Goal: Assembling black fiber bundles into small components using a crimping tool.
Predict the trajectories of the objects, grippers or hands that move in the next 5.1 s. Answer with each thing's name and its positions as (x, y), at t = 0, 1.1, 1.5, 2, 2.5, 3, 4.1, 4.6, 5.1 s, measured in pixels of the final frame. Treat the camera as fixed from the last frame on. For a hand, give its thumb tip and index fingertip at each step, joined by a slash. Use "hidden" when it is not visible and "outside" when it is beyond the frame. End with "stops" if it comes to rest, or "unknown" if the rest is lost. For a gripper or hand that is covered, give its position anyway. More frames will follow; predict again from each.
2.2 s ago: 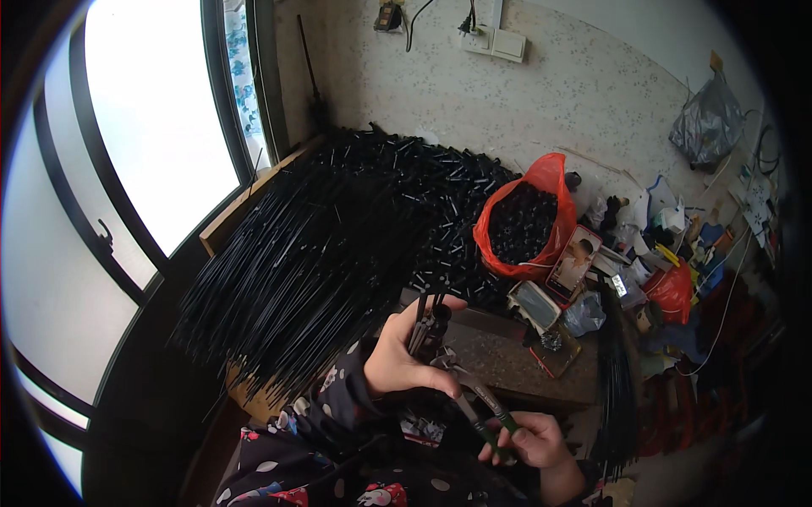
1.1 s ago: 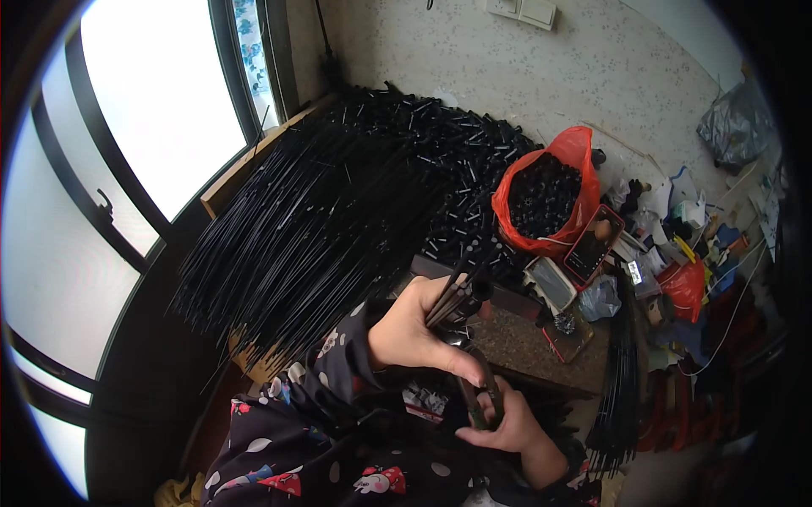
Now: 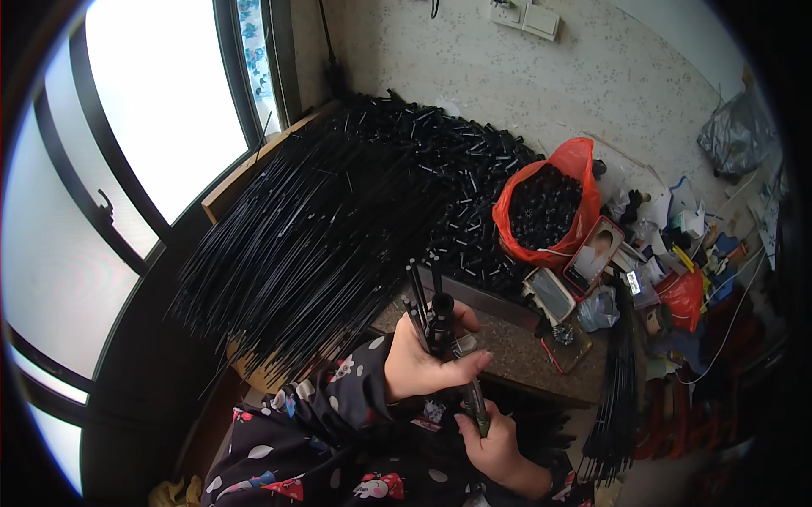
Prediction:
green-handled crimping pliers: (471, 388) (485, 385) (494, 371) (492, 379) (490, 375) (474, 394) (573, 313) (581, 346) (571, 358)
black rib bundle with plastic sleeve: (431, 317) (426, 304) (426, 310) (441, 311) (438, 310) (460, 316) (476, 334) (505, 356) (491, 363)
left hand: (486, 362)/(474, 325) (433, 347)/(444, 318) (462, 344)/(462, 323) (475, 385)/(468, 319) (474, 386)/(472, 324) (495, 364)/(482, 328) (505, 375)/(506, 339) (528, 399)/(530, 338) (509, 410)/(524, 332)
right hand: (457, 418)/(465, 404) (518, 423)/(511, 408) (499, 394)/(516, 365) (503, 407)/(510, 389) (496, 401)/(507, 379) (465, 434)/(455, 408) (562, 337)/(573, 330) (521, 376)/(534, 366) (498, 381)/(524, 362)

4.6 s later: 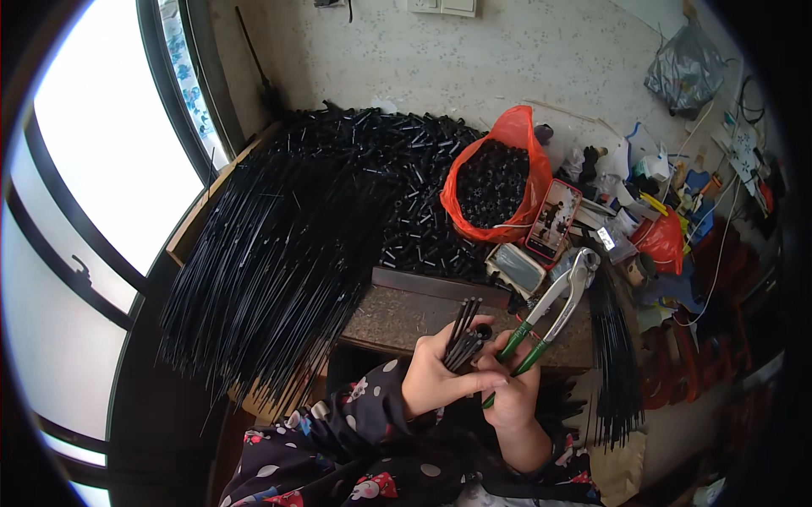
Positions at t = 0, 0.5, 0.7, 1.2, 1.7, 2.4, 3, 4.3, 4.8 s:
green-handled crimping pliers: (546, 317) (537, 331) (488, 351) (454, 390) (457, 376) (497, 336) (497, 327) stops
black rib bundle with plastic sleeve: (466, 341) (450, 352) (379, 311) (405, 318) (384, 307) (384, 325) (454, 346) (502, 341) (511, 341)
left hand: (499, 380)/(488, 319) (479, 395)/(479, 314) (437, 356)/(428, 283) (446, 354)/(433, 325) (447, 349)/(426, 321) (418, 346)/(409, 335) (313, 320)/(331, 330) (490, 221)/(487, 205) (485, 221)/(489, 209)
right hand: (485, 358)/(498, 346) (463, 368)/(486, 345) (476, 396)/(469, 390) (469, 419)/(445, 404) (460, 405)/(455, 377) (497, 356)/(514, 348) (601, 363)/(588, 305) (538, 291)/(533, 286) (540, 300)/(535, 295)

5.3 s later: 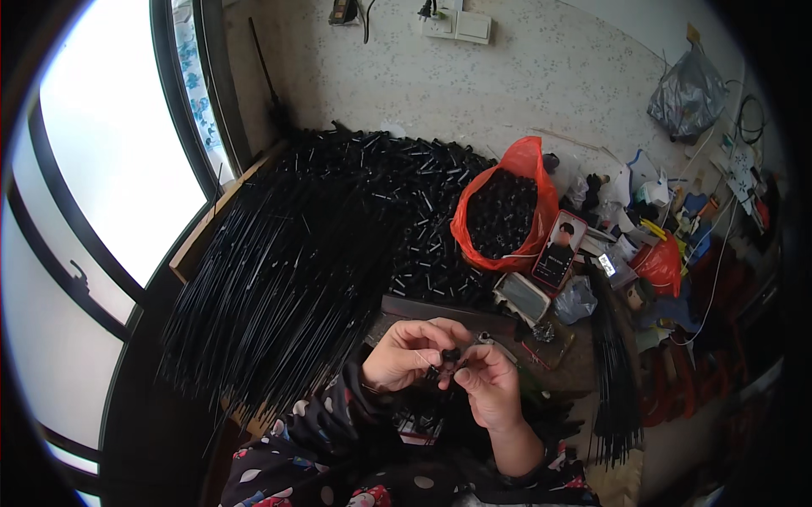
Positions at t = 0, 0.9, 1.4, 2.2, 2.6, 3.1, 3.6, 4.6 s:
green-handled crimping pliers: (506, 357) (506, 357) (506, 357) (506, 357) (506, 357) (477, 376) (452, 412) (460, 421)
black rib bundle with plastic sleeve: (443, 387) (477, 385) (467, 392) (449, 399) (408, 390) (411, 367) (398, 388) (409, 380)
small black plastic cap: (449, 356) (483, 367) (480, 374) (449, 385) (404, 376) hidden hidden (405, 367)
left hand: (438, 354)/(447, 344) (464, 379)/(462, 371) (480, 394)/(475, 370) (449, 391)/(460, 387) (436, 382)/(431, 387) (401, 329)/(441, 328) (393, 345)/(425, 335) (451, 407)/(439, 343)
right hand: (464, 369)/(464, 357) (488, 374)/(485, 356) (486, 385)/(489, 372) (469, 400)/(487, 383) (503, 402)/(512, 391) (487, 425)/(492, 419) (495, 437)/(482, 437) (473, 451)/(463, 447)

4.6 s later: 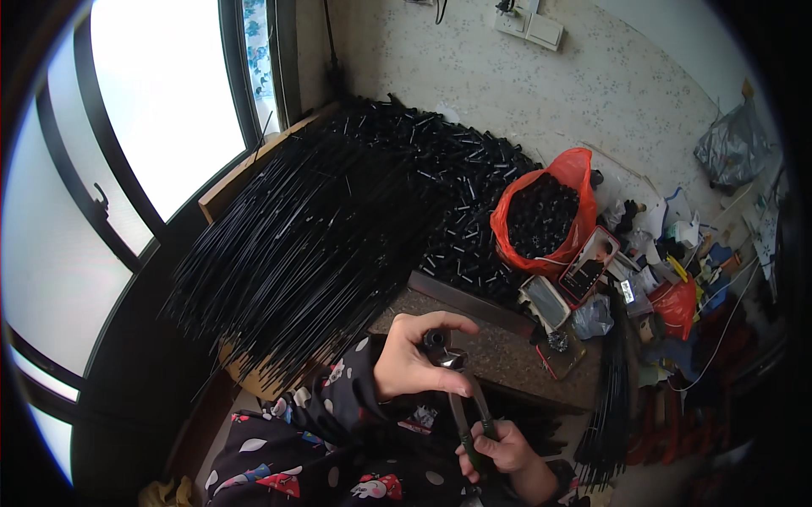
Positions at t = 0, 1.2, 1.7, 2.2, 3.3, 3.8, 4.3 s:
green-handled crimping pliers: (469, 409) (482, 381) (467, 402) (539, 337) (530, 334) (577, 325) (570, 349)
black rib bundle with plastic sleeve: (435, 355) (423, 352) (443, 359) (449, 357) (461, 380) (481, 387) (481, 382)
small black plastic cap: (434, 341) (423, 338) (442, 346) (445, 345) (458, 371) (477, 379) (480, 371)
left hand: (473, 389)/(471, 324) (469, 388)/(466, 318) (484, 368)/(479, 332) (484, 368)/(481, 326) (490, 397)/(497, 359) (505, 406)/(514, 365) (513, 400)/(510, 336)
right hand: (476, 442)/(465, 437) (485, 402)/(505, 378) (462, 435)/(454, 407) (520, 365)/(527, 361) (554, 347)/(554, 343) (550, 344)/(560, 339) (504, 382)/(515, 369)

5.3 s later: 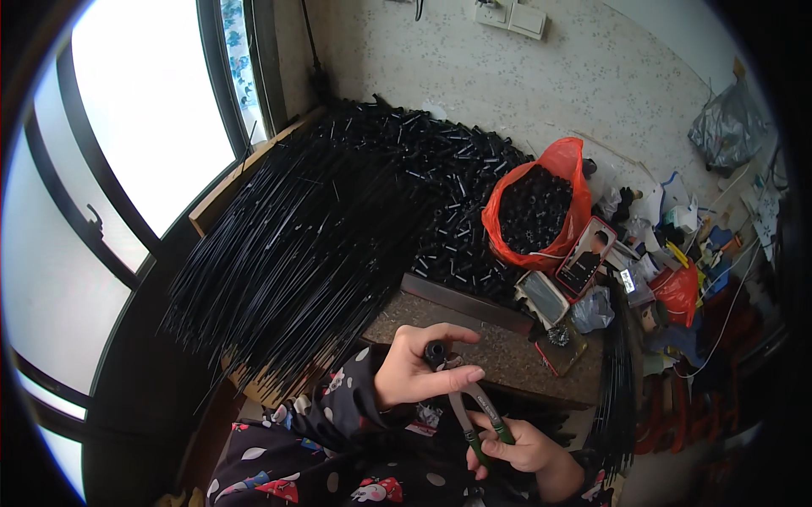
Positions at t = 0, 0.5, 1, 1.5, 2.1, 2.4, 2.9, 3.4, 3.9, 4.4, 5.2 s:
green-handled crimping pliers: (472, 408) (475, 398) (504, 346) (497, 353) (515, 357) stops
black rib bundle with plastic sleeve: (436, 363) (431, 361) (433, 357) (414, 342) (656, 347) (618, 352) hidden hidden hidden hidden hidden
small black plastic cap: (434, 351) (423, 348) (429, 347) (411, 330) hidden hidden hidden hidden hidden hidden hidden
bunch of loose black fiber ribs: hidden hidden hidden hidden hidden hidden hidden (314, 243) (301, 199) (427, 129) (476, 242)
left hand: (477, 376)/(478, 338) (474, 369)/(472, 337) (463, 350)/(469, 324) (431, 351)/(442, 298) (410, 362)/(410, 335) (311, 271)/(308, 270) (312, 269)/(301, 263) (303, 271)/(296, 263) (297, 228)/(287, 229) (446, 137)/(441, 143) (485, 292)/(490, 299)
right hand: (483, 443)/(461, 419) (473, 424)/(477, 392) (500, 381)/(508, 368) (496, 379)/(517, 359) (655, 383)/(666, 376) (627, 381)/(633, 383) (572, 376)/(579, 365) (494, 367)/(494, 351) (497, 369)/(499, 354) (502, 367)/(504, 353) (480, 370)/(474, 351)

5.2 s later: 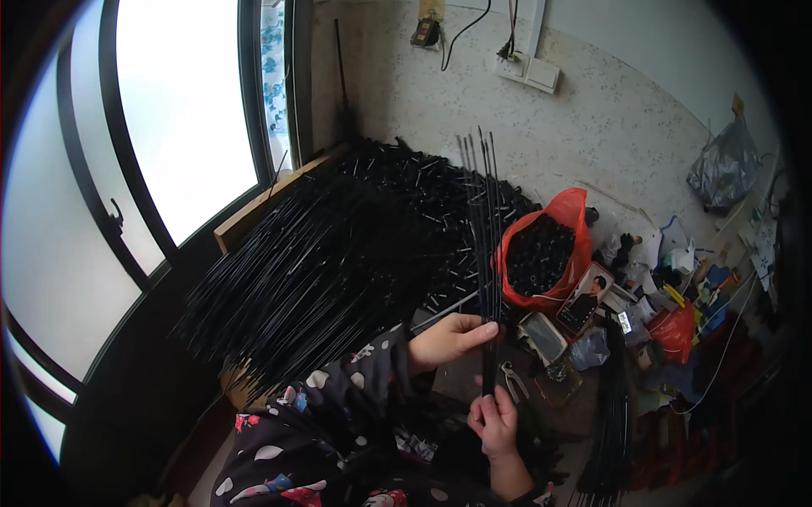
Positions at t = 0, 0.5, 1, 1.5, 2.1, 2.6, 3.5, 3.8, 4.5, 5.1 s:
bunch of loose black fiber ribs: (490, 285) (512, 279) (514, 313) (518, 317) (499, 298) (500, 304) (476, 368) (478, 365) (469, 364) (478, 343)
left hand: (495, 328)/(498, 336) (353, 280)/(342, 273) (347, 261)/(339, 261) (344, 244)/(339, 244) (502, 328)/(507, 329) (516, 321)/(525, 320) (466, 411)/(476, 393) (450, 421)/(489, 400) (453, 426)/(464, 421) (463, 417)/(479, 409)
right hand: (485, 398)/(480, 382) (502, 389)/(491, 376) (497, 405)/(492, 392) (501, 407)/(495, 393) (507, 390)/(498, 394) (509, 385)/(519, 368) (553, 326)/(516, 319) (547, 372)/(503, 371) (496, 353)/(490, 345) (511, 371)/(483, 354)

